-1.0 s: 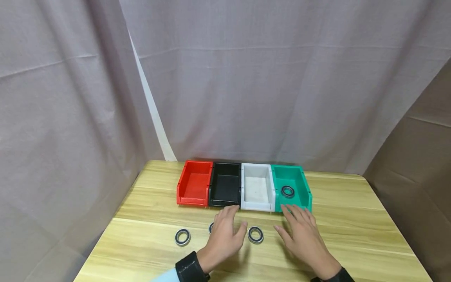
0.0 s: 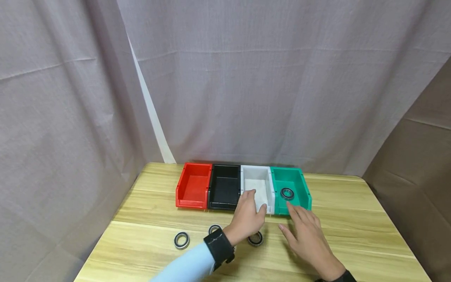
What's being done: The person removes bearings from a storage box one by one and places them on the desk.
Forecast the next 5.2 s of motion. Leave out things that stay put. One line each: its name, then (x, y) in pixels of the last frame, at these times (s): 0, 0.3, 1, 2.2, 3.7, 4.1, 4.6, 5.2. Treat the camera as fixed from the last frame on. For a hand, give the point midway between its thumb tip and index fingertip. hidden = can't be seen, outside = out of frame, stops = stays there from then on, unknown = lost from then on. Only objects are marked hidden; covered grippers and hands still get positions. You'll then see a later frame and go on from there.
black and silver ring bearing: (287, 193) (287, 193) (287, 193) (287, 193) hidden hidden (289, 220) (287, 228)
left hand: (267, 195) (279, 185) stops
right hand: (290, 213) (291, 215) (289, 217) (291, 193) (289, 193) (293, 197) (297, 213) (294, 222)

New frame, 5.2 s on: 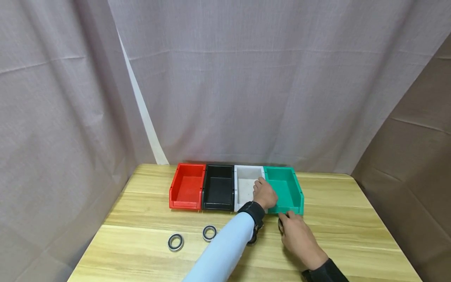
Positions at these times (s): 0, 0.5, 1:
right hand: (287, 220) (287, 227) (287, 231)

